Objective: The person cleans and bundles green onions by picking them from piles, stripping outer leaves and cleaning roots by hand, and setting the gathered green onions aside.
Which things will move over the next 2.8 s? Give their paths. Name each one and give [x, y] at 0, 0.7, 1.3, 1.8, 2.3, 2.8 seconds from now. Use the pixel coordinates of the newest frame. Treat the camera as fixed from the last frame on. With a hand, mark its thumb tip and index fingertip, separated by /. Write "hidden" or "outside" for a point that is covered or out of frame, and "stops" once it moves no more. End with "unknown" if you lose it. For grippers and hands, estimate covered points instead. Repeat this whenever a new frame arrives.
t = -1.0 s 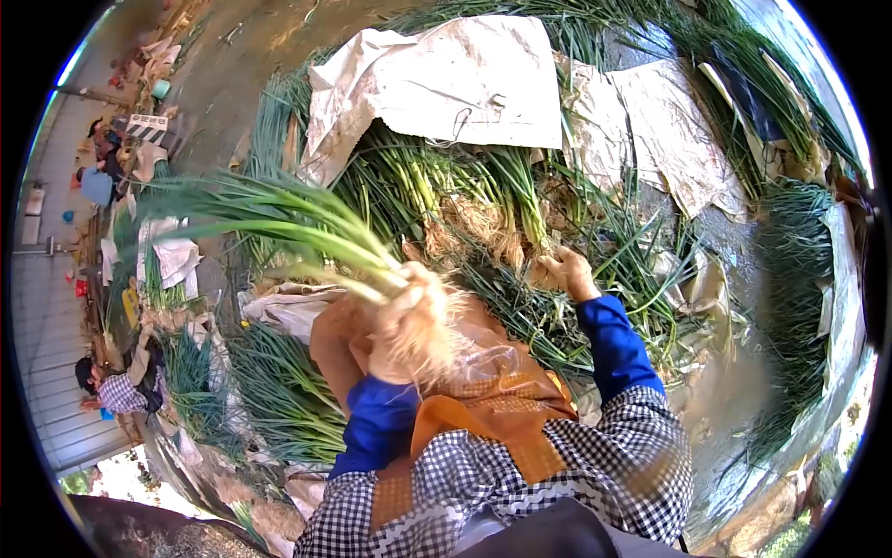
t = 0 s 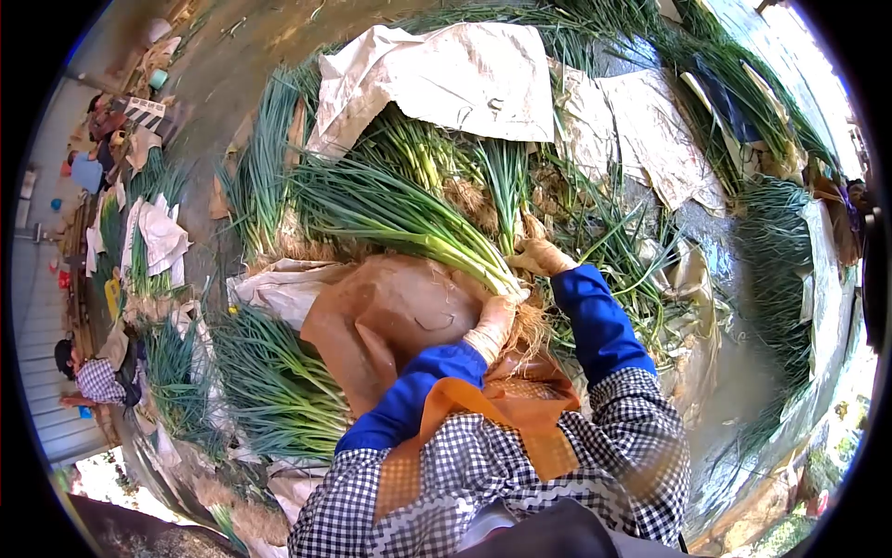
large bunch of green onions: [425, 230] [432, 248] [424, 245] [423, 244] [419, 247] [427, 243]
small clump of green onions: [507, 195] [510, 220] [581, 228] [581, 247] [581, 247] hidden
green onion stalks: hidden hidden [503, 201] [514, 197] [529, 201] [553, 199]
left hand: [526, 291]/[524, 282] [539, 304]/[541, 295] [510, 281]/[513, 277] [509, 294]/[510, 284] [511, 291]/[508, 285] [522, 295]/[526, 287]
right hand: [510, 263]/[520, 255] [540, 268]/[544, 261] [611, 247]/[610, 253] [505, 228]/[494, 243] [522, 239]/[521, 250] [557, 234]/[543, 245]

